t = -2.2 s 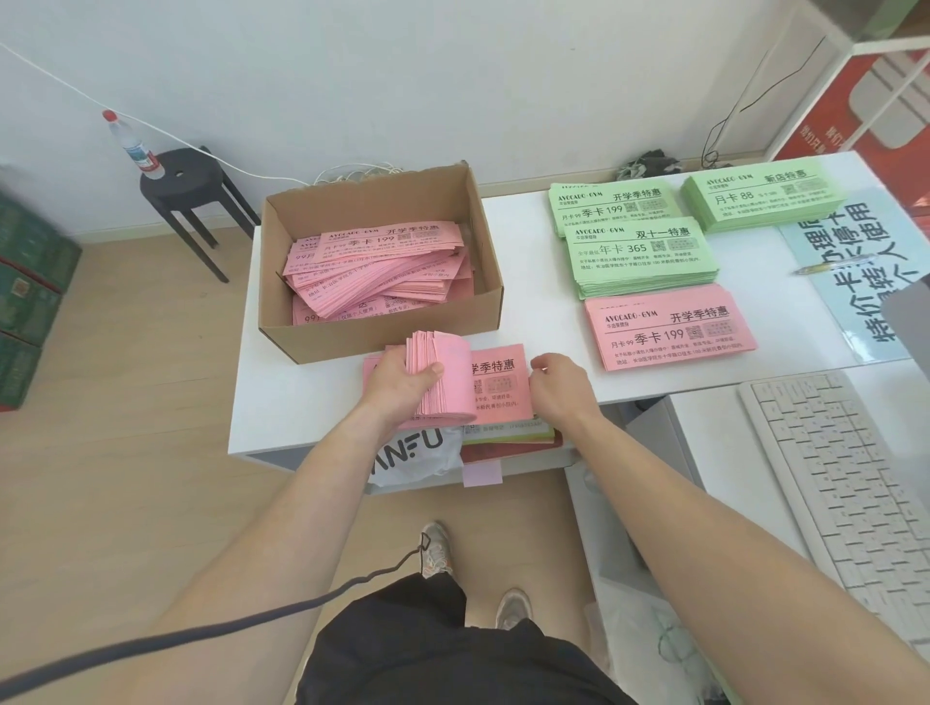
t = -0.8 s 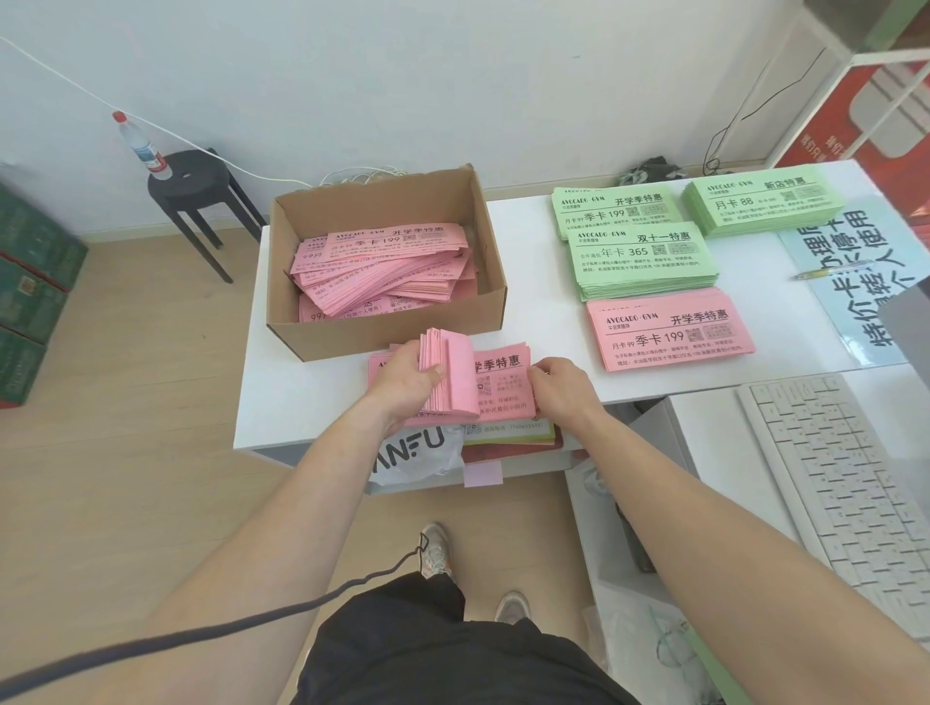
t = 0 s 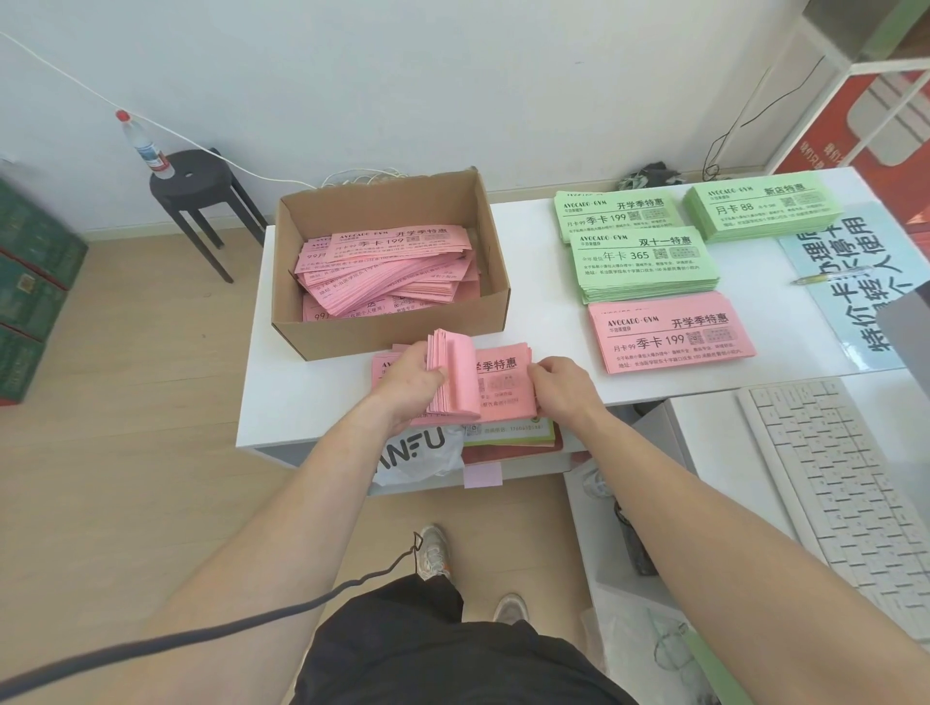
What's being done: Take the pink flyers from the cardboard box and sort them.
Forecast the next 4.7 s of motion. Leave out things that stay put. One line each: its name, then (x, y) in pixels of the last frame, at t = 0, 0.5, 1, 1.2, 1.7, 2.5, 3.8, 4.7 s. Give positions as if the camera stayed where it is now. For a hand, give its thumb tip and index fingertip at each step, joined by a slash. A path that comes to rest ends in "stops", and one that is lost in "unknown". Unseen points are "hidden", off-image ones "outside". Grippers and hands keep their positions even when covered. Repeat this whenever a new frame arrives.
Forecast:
left hand: (438, 371)/(446, 354) (445, 372)/(453, 357) (454, 374)/(469, 352) (453, 374)/(467, 350) (447, 371)/(464, 351) (444, 375)/(464, 354) (456, 398)/(469, 359) (379, 410)/(367, 369)
right hand: (537, 367)/(530, 389) (538, 366)/(532, 390) (540, 366)/(537, 389) (539, 365)/(531, 389) (538, 366)/(532, 388) (538, 368)/(535, 390) (527, 347)/(527, 384) (512, 377)/(498, 355)

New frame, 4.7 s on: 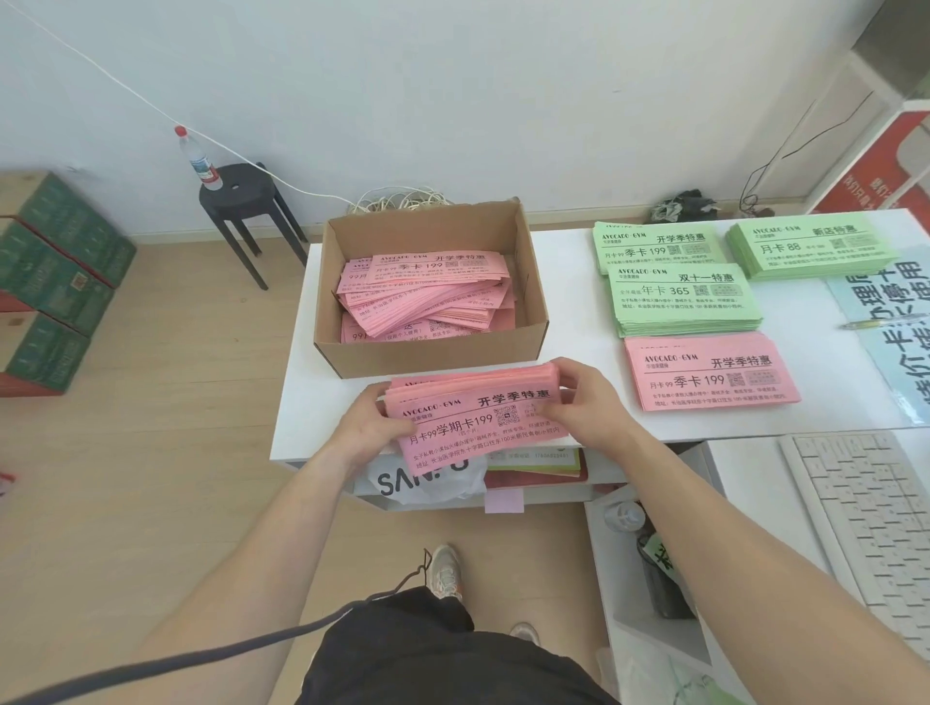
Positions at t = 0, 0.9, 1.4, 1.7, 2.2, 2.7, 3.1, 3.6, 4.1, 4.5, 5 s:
stack of pink flyers: (477, 417) (501, 380) (701, 371) (719, 360) (718, 363) (728, 347) stops
bundle of mixed pink flyers: (423, 288) (423, 288) (423, 288) (423, 288) (423, 288) (423, 288) (417, 286) (404, 273) (403, 264) (402, 236) (411, 204)
left hand: (411, 434)/(401, 391) (448, 404)/(448, 368) (644, 385)/(647, 364) (667, 374)/(651, 356) (678, 367)/(635, 343) (461, 253)/(456, 247) (415, 336)/(399, 264) (385, 282)/(392, 254) (384, 283)/(385, 240) (377, 252)/(379, 215) (370, 220)/(377, 178)
right hand: (546, 409)/(533, 387) (551, 394)/(554, 362) (760, 379)/(770, 349) (775, 363)/(770, 348) (765, 350)/(793, 318) (519, 238)/(512, 230) (429, 329)/(434, 269) (411, 297)/(425, 260) (440, 258)/(426, 250) (438, 224)/(425, 220) (442, 201)/(444, 190)

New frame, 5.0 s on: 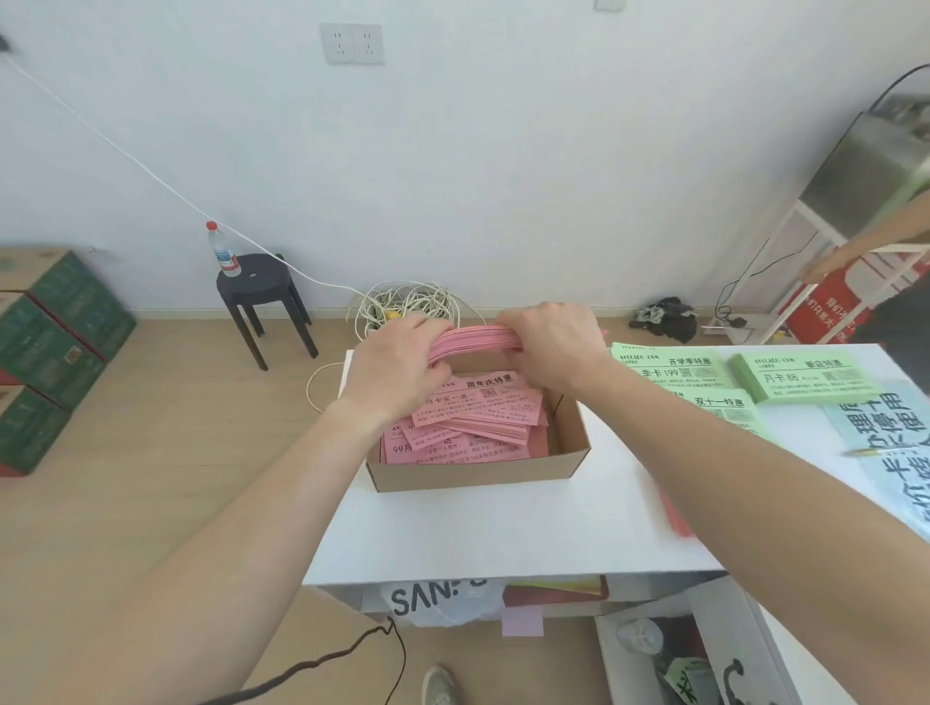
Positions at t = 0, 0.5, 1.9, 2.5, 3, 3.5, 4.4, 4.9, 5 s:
bundle of mixed pink flyers: (474, 340) (528, 456) (538, 519) (529, 516) (529, 513) (524, 515) stops
left hand: (442, 357)/(448, 319) (493, 486)/(498, 443) (468, 543)/(463, 505) (474, 543)/(455, 483) (480, 543)/(453, 482) (462, 544)/(455, 499) (451, 542)/(461, 508) (455, 534)/(454, 504) (453, 535)/(452, 504)
right hand: (505, 342)/(506, 331) (577, 459)/(579, 449) (598, 541)/(608, 517) (587, 549)/(576, 519) (580, 544)/(568, 514) (579, 545)/(566, 516) (568, 538)/(564, 509) (576, 523)/(576, 502) (580, 526)/(573, 504)

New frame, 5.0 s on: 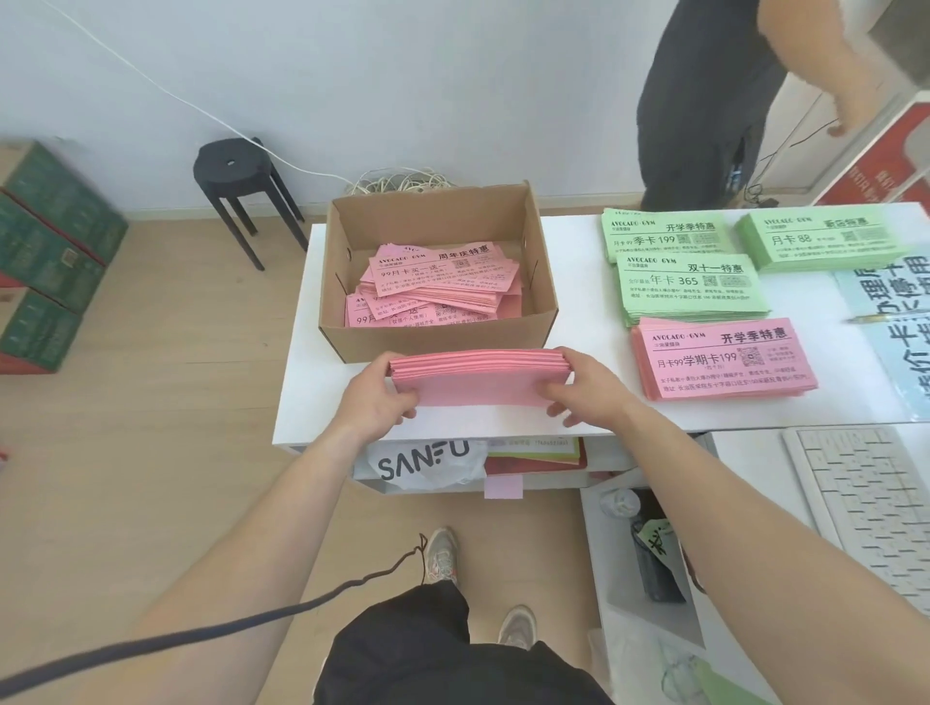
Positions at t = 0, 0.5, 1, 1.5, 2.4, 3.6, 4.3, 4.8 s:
bundle of mixed pink flyers: (480, 375) (479, 400) (481, 398) (474, 367) (473, 374) (471, 382) (474, 378) (479, 384)
left hand: (413, 397)/(412, 369) (396, 359)/(418, 384) (411, 407)/(396, 348) (405, 401)/(407, 360) (431, 400)/(403, 345) (412, 396)/(408, 401) (456, 414)/(437, 321) (432, 404)/(432, 363)
right hand: (543, 388)/(538, 369) (541, 373)/(538, 391) (538, 400)/(570, 350) (544, 390)/(540, 360) (529, 390)/(530, 363) (531, 386)/(531, 364) (530, 386)/(529, 362) (536, 397)/(532, 377)

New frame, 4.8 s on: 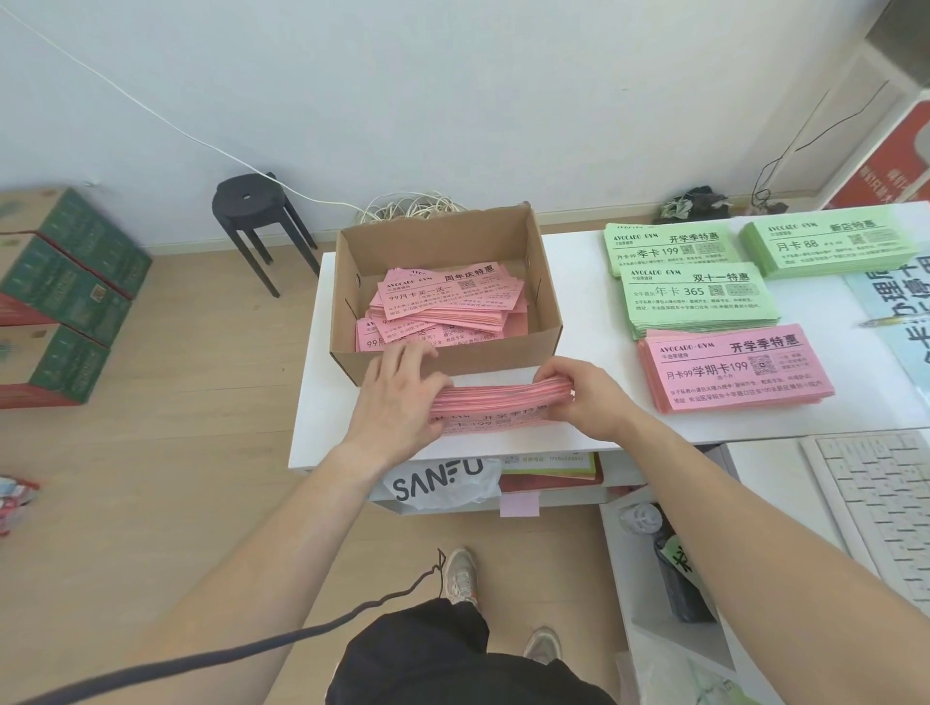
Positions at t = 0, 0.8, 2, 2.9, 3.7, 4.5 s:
bundle of mixed pink flyers: (487, 403) (482, 403) (483, 412) (464, 412) (489, 416) (491, 417)
left hand: (442, 423)/(440, 383) (426, 432)/(418, 393) (488, 423)/(498, 405) (478, 394)/(482, 387) (491, 398)/(494, 393) (486, 399)/(492, 391)
right hand: (544, 413)/(539, 394) (538, 428)/(535, 389) (537, 425)/(545, 401) (511, 423)/(493, 386) (593, 387)/(575, 415) (585, 398)/(567, 426)

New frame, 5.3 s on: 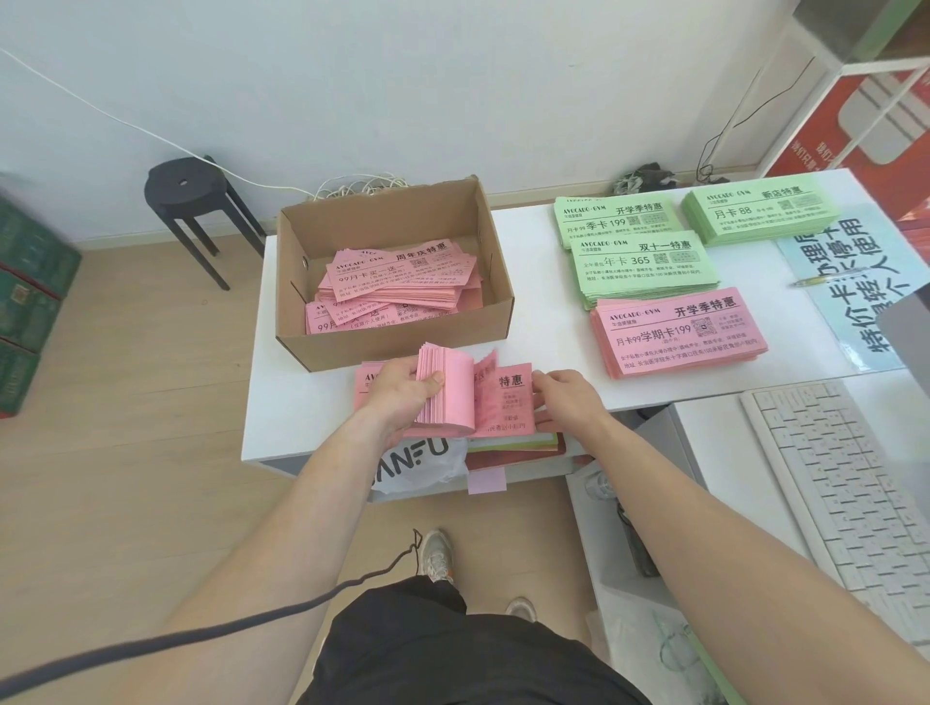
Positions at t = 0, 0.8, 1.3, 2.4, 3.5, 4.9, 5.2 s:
left hand: (443, 378)/(448, 372) (437, 384)/(454, 373) (435, 384)/(454, 370) (436, 389)/(457, 376) (448, 387)/(455, 384) (417, 373)/(427, 366) (418, 373)/(427, 367)
right hand: (538, 373)/(525, 398) (534, 373)/(525, 399) (535, 372)/(525, 398) (534, 378)/(529, 401) (534, 385)/(526, 403) (546, 393)/(528, 389) (537, 375)/(526, 392)

